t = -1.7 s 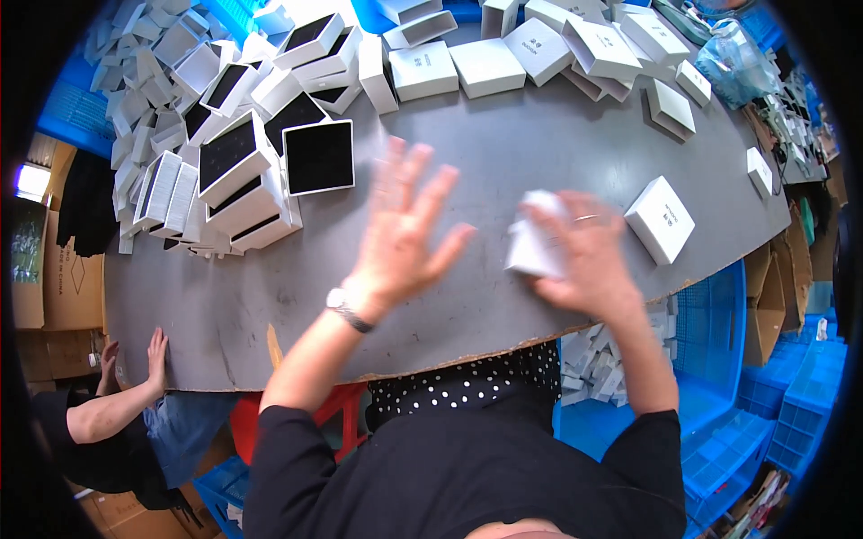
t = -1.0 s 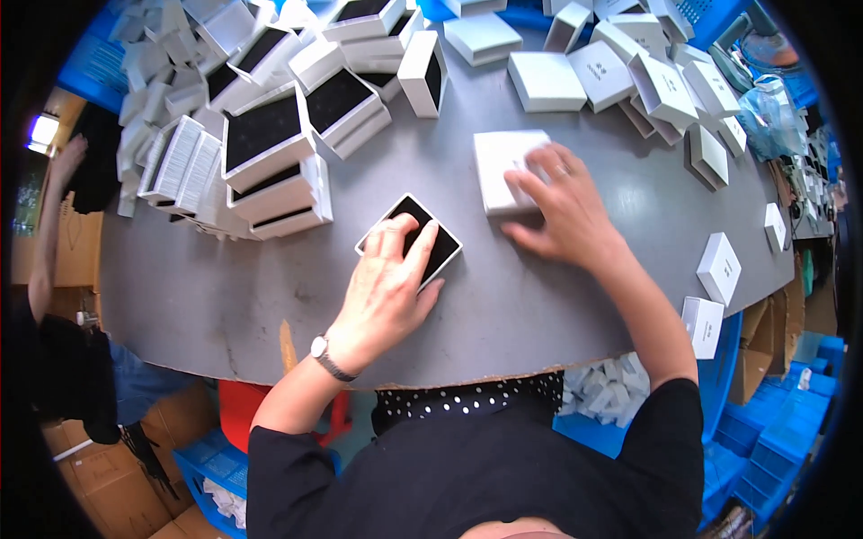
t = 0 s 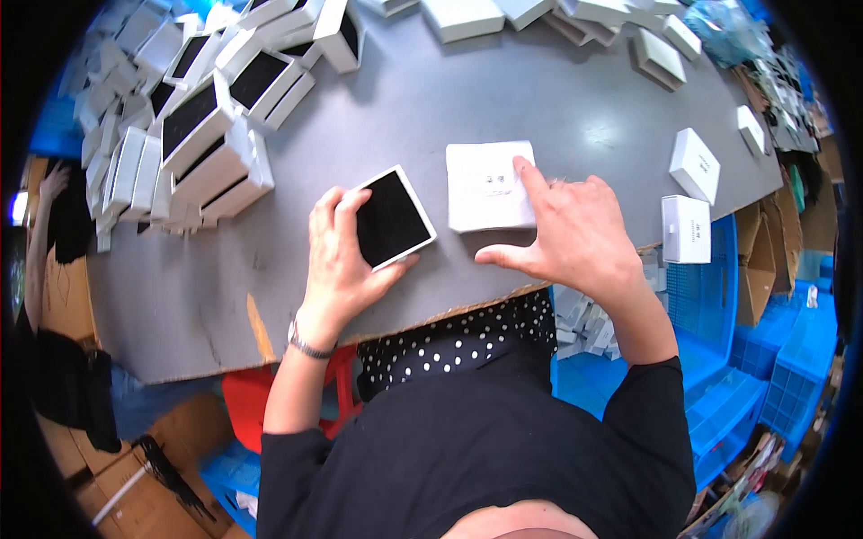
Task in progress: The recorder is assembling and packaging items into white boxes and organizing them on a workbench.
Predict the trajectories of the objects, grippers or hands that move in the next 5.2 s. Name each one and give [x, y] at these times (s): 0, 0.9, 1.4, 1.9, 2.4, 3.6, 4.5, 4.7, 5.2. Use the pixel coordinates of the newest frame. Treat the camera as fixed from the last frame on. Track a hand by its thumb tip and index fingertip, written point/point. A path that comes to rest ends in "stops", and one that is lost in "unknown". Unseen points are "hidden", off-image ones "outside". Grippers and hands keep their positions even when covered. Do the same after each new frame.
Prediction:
white tray with black lining: [390, 217] [406, 210] hidden hidden hidden hidden hidden hidden hidden
white box sleeve with logo: [489, 186] [471, 202] [446, 214] [666, 214] [666, 214] [591, 248] [478, 303] [483, 327] [473, 359]
white tray with black lining: [197, 123] [197, 123] [197, 123] [236, 102] [383, 219] [397, 218] stops
white box sleeve with logo: [464, 16] [464, 16] [464, 16] [464, 20] [486, 134] [509, 198] stops
left hand: [403, 260]/[366, 191] [424, 254]/[395, 183] [470, 241]/[402, 141] [234, 133]/[217, 97] [367, 260]/[376, 210] [507, 318]/[477, 192] [471, 359]/[482, 221] [467, 392]/[497, 252] [444, 418]/[513, 296]
right hand: [493, 259]/[525, 183] [476, 245]/[471, 195] [456, 257]/[420, 198] [458, 69]/[470, 20] [492, 157]/[505, 110] [630, 271]/[571, 201] [505, 323]/[514, 296] [506, 330]/[507, 313] [508, 358]/[504, 342]

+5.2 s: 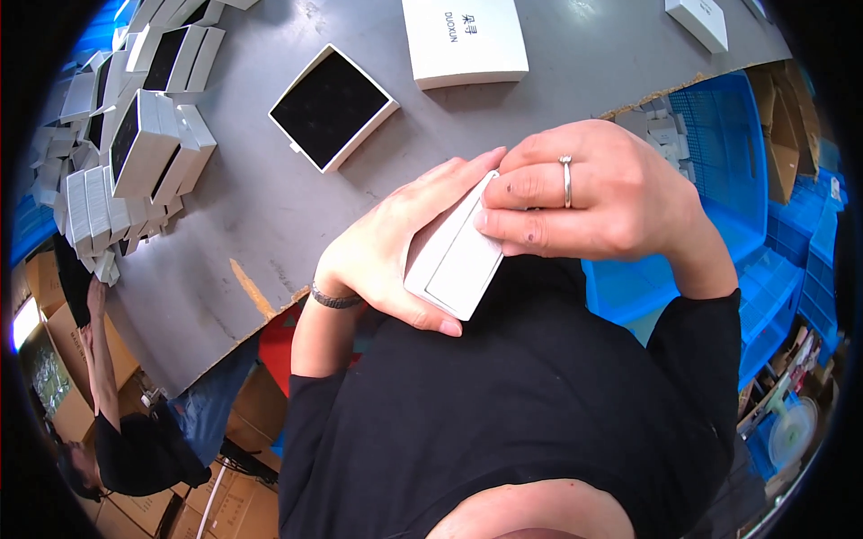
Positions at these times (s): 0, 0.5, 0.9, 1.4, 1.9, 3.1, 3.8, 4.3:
white box sleeve with logo: [456, 251] [452, 270] [450, 269] [451, 265] [451, 267] [435, 270] [430, 278] [461, 331]
left hand: [450, 332]/[503, 158] [452, 335]/[495, 202] [459, 324]/[480, 196] [462, 304]/[475, 199] [460, 295]/[470, 206] [414, 283]/[471, 228] [406, 276]/[466, 237] [405, 395]/[536, 297]
right hand: [513, 240]/[500, 219] [526, 259]/[506, 244] [520, 246]/[512, 234] [510, 237]/[494, 217] [509, 234]/[491, 213] [492, 248]/[478, 243] [493, 239]/[472, 237] [499, 232]/[467, 233]

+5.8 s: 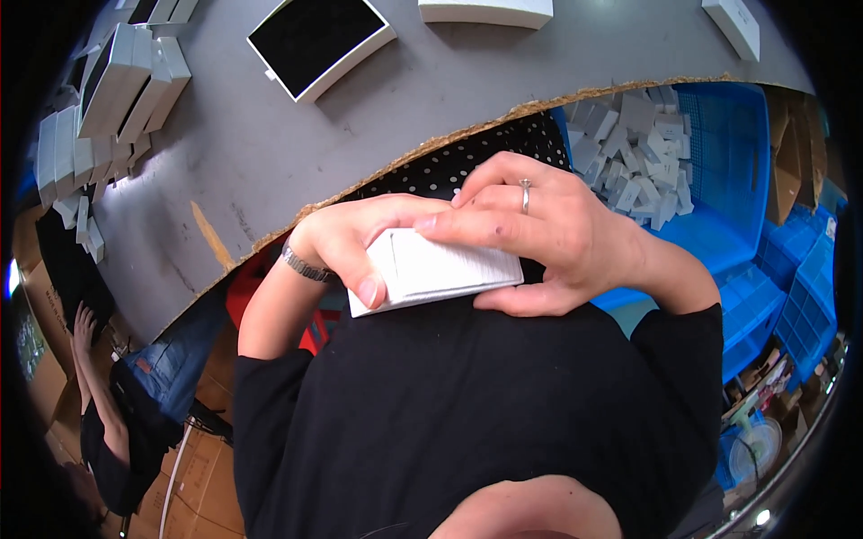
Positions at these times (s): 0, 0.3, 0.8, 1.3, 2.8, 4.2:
white box sleeve with logo: [438, 272] [455, 213] [462, 249] [468, 253] [464, 255] [454, 244]
left hand: [368, 307]/[481, 230] [457, 267]/[428, 120] [469, 281]/[467, 162] [468, 296]/[482, 172] [444, 298]/[485, 189] [430, 295]/[480, 195]
right hand: [491, 293]/[436, 229] [470, 242]/[474, 139] [488, 275]/[468, 226] [500, 262]/[478, 237] [497, 270]/[491, 254] [558, 300]/[565, 268]

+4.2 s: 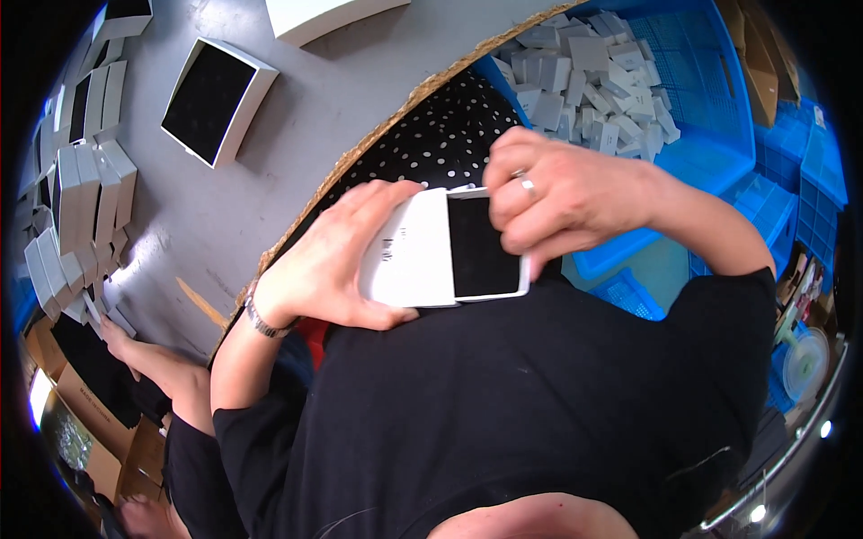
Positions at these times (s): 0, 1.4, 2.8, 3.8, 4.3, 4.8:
white tray with black lining: [488, 245] [449, 90] hidden hidden hidden hidden
white box sleeve with logo: [409, 251] [351, 163] hidden hidden hidden hidden
white tray with black lining: [217, 101] [217, 101] [228, 90] [270, 116] [218, 103] hidden
white box sleeve with logo: [330, 16] [330, 16] [330, 16] [378, 46] [323, 72] [616, 31]
left hand: [402, 309]/[420, 192] [376, 208]/[314, 86] [271, 130]/[172, 81] [306, 171]/[237, 76] [222, 154]/[182, 62] [133, 166]/[75, 190]
right hand: [535, 279]/[534, 242] [487, 146]/[413, 22] [406, 34]/outside [415, 75]/outside [352, 108]/[265, 31] unknown

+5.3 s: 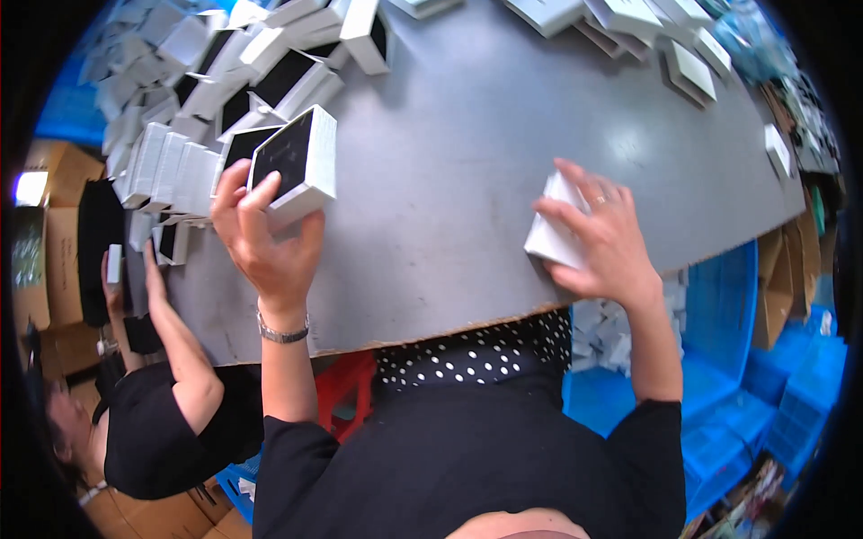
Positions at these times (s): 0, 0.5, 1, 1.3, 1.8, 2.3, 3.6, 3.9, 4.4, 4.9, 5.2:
closed white gift box: [560, 222] [726, 285] hidden hidden hidden hidden hidden hidden hidden hidden hidden
white tray with black lining: [293, 164] [433, 225] [435, 234] [445, 231] [445, 247] [454, 259] hidden hidden hidden hidden hidden
white box sleeve with logo: [545, 13] [545, 13] [522, 55] [545, 197] [517, 248] [508, 254] hidden hidden hidden hidden hidden
white tray with black lining: hidden [363, 141] [363, 141] [363, 141] [363, 141] [363, 141] [363, 141] [492, 266] [493, 263] [493, 279] [486, 270]
white box sleeve with logo: hidden hidden hidden [703, 128] [703, 128] [703, 128] [562, 197] [581, 224] [577, 276] [549, 275] [546, 274]
left hand: [309, 197]/[277, 172] [442, 279]/[433, 241] [445, 300]/[424, 228] [436, 273]/[439, 192] [457, 303]/[463, 247] [475, 296]/[441, 196] [399, 268]/[395, 189] [446, 301]/[482, 258] [475, 301]/[494, 249] [507, 327]/[519, 206] [489, 321]/[503, 204]
right hand: [562, 263]/[542, 211] [632, 196]/[645, 159] [516, 91]/[537, 38] [564, 233]/[557, 172] [523, 279]/[523, 217] [516, 291]/[493, 236] [571, 261]/[585, 196] [577, 266]/[583, 217] [564, 309]/[562, 269] [529, 307]/[522, 248] [538, 312]/[529, 258]

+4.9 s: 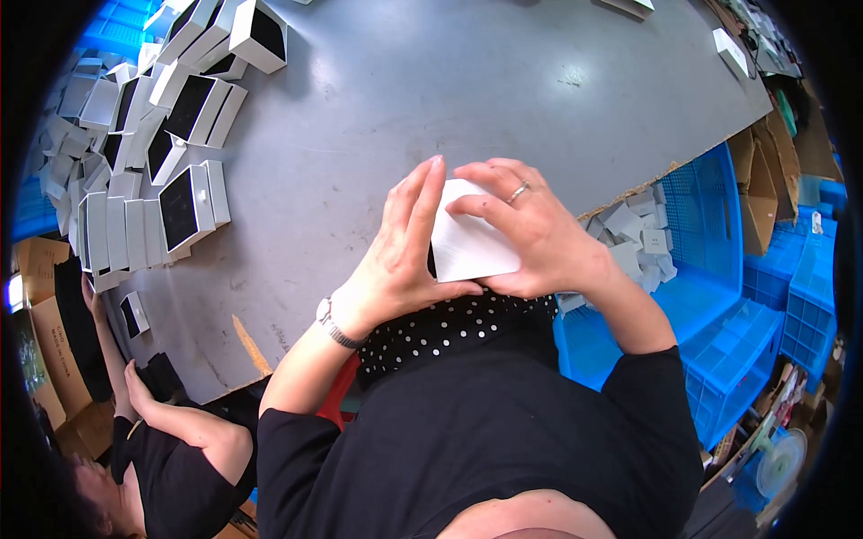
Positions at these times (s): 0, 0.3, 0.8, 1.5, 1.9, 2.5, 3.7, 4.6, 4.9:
white tray with black lining: [434, 245] [426, 238] [420, 242] [402, 257] [401, 236] [397, 238] [410, 252] hidden hidden
white box sleeve with logo: [476, 232] [474, 231] [470, 236] [461, 257] [462, 245] [458, 261] [485, 232] [666, 143] hidden
left hand: [470, 290]/[440, 160] [450, 288]/[422, 163] [449, 301]/[410, 175] [407, 274]/[418, 217] [373, 216]/[434, 232] [380, 226]/[431, 232] [420, 288]/[397, 228] [225, 216]/[190, 196] [220, 219]/[213, 211]
right hand: [488, 263]/[458, 205] [500, 267]/[469, 213] [499, 276]/[473, 211] [507, 305]/[484, 215] [485, 255]/[482, 189] [498, 263]/[454, 251] [509, 257]/[472, 192] [567, 35]/outside outside

